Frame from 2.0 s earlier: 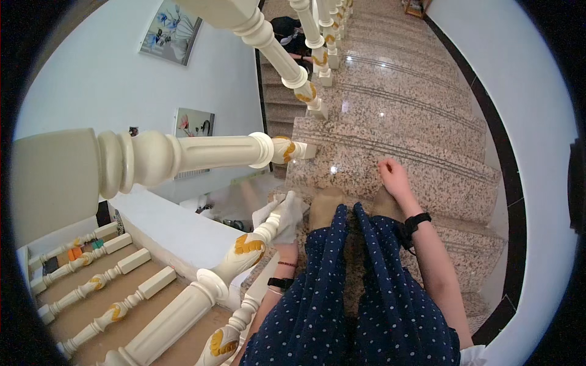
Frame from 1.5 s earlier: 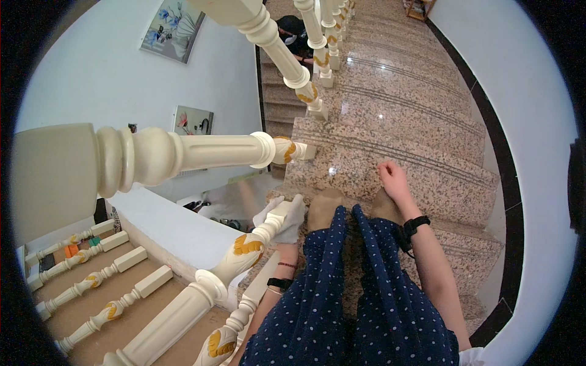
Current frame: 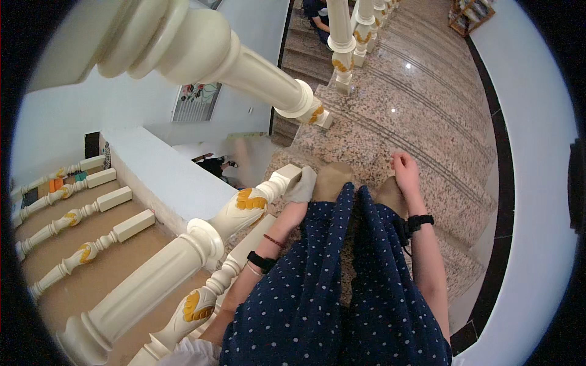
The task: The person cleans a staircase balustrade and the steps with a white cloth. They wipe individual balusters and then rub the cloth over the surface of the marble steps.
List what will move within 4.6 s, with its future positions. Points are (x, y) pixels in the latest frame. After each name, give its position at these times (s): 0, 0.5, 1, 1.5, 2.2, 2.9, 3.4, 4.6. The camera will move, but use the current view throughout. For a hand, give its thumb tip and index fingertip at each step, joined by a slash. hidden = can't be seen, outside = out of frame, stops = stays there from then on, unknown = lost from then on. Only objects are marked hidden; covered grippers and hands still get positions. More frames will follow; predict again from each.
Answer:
white cleaning cloth: (303, 186) (317, 151) (323, 112) (316, 116) (313, 115) (257, 100) (291, 113) (301, 124)
left hand: (305, 188)/(305, 175) (319, 174)/(323, 163) (325, 105)/(328, 92) (329, 119)/(320, 101) (323, 120)/(313, 104) (295, 108)/(269, 81) (316, 116)/(302, 95) (320, 120)/(315, 113)
right hand: (396, 157)/(393, 157) (380, 150)/(378, 146) (459, 334)/(464, 280) (413, 245)/(388, 246) (323, 115)/(319, 102) (272, 96)/(272, 53) (308, 115)/(305, 92) (329, 122)/(331, 112)

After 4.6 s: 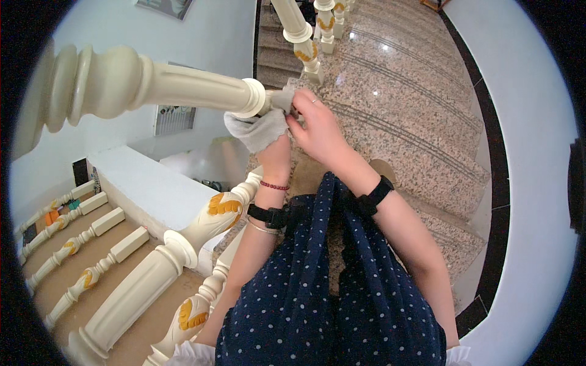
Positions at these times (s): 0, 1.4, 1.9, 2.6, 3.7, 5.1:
white cleaning cloth: (264, 124) (155, 121) (217, 94) (238, 102) (262, 108) (231, 96)
left hand: (283, 116)/(278, 110) (255, 158)/(237, 142) (290, 117)/(272, 103) (290, 103)/(276, 91) (295, 118)/(282, 103) (291, 124)/(279, 111)
right hand: (290, 117)/(292, 106) (210, 164)/(177, 108) (212, 111)/(224, 77) (240, 116)/(250, 77) (264, 117)/(272, 92) (225, 131)/(248, 78)

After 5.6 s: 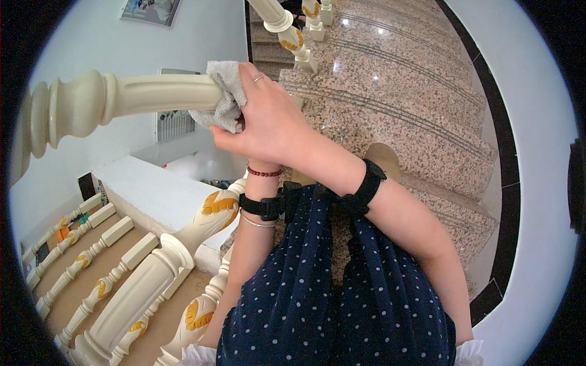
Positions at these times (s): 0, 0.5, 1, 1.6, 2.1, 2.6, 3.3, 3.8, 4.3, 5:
white cleaning cloth: (224, 96) (234, 97) (250, 91) (251, 94) (254, 96) (254, 100) (260, 99) (269, 103) (273, 118) (313, 127)
left hand: (283, 115)/(272, 103) (282, 115)/(271, 103) (279, 114)/(268, 102) (278, 112)/(267, 98) (275, 113)/(265, 98) (276, 113)/(265, 99) (288, 115)/(273, 101) (277, 104)/(253, 92) (293, 124)/(278, 110) (306, 136)/(301, 124)
right hand: (219, 127)/(238, 74) (226, 125)/(243, 73) (236, 109)/(242, 76) (243, 118)/(257, 77) (249, 118)/(257, 74) (250, 117)/(249, 82) (261, 122)/(261, 89) (267, 116)/(278, 100) (281, 122)/(283, 99) (327, 136)/(331, 139)

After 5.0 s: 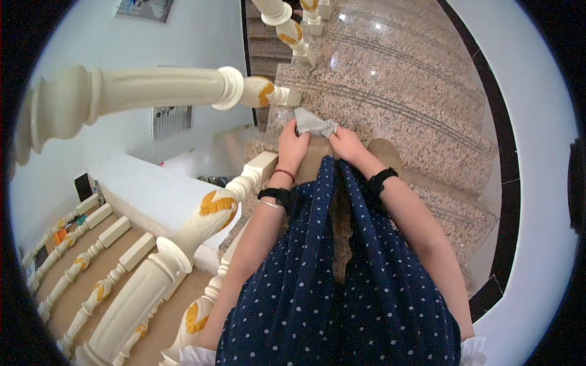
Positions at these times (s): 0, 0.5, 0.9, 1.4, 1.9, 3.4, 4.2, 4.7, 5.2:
white cleaning cloth: (313, 124) (315, 126) (315, 127) (316, 127) (315, 126) (316, 126) (317, 126) (316, 128) (322, 114)
right hand: (328, 132)/(331, 135) (327, 135)/(329, 139) (328, 136)/(332, 139) (329, 135)/(332, 138) (328, 135)/(332, 138) (327, 135)/(330, 138) (328, 135)/(331, 139) (327, 134)/(329, 136) (347, 111)/(337, 117)

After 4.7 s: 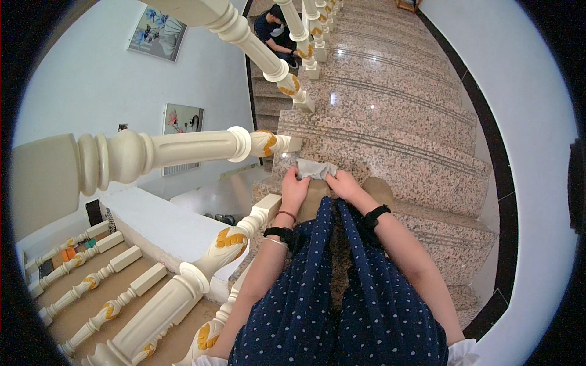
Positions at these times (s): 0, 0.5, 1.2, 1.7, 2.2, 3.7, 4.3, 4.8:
white cleaning cloth: (315, 169) (320, 157) (341, 146) (356, 169) (400, 201) (245, 21) (243, 18) (257, 37)
left hand: (307, 177)/(301, 169) (314, 168)/(303, 157) (328, 150)/(326, 140) (344, 168)/(336, 158) (353, 197)/(353, 177) (228, 37)/(164, 56) (231, 31)/(195, 34) (214, 38)/(199, 39)
right hand: (325, 175)/(327, 176) (343, 152)/(335, 158) (340, 165)/(337, 156) (376, 181)/(378, 154) (446, 215)/(443, 192) (278, 35)/(282, 19) (257, 45)/(257, 29) (269, 66)/(266, 50)

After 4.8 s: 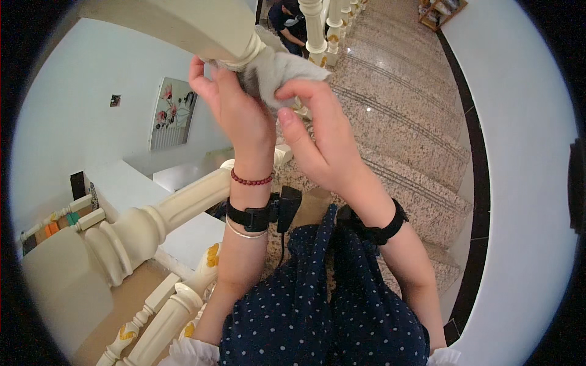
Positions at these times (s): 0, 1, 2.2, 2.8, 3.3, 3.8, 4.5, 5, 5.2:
white cleaning cloth: (275, 73) (299, 54) (262, 46) (284, 78) stops
left hand: (226, 62)/(208, 52) (280, 29)/(214, 29) (271, 70)/(255, 62) (300, 90)/(270, 79) (295, 95)/(269, 82) stops
right hand: (283, 119)/(283, 96) (342, 114)/(350, 93) (253, 80)/(282, 33) (266, 89)/(271, 68) (273, 92)/(282, 69) (276, 98)/(284, 69) (282, 100)/(289, 72) stops

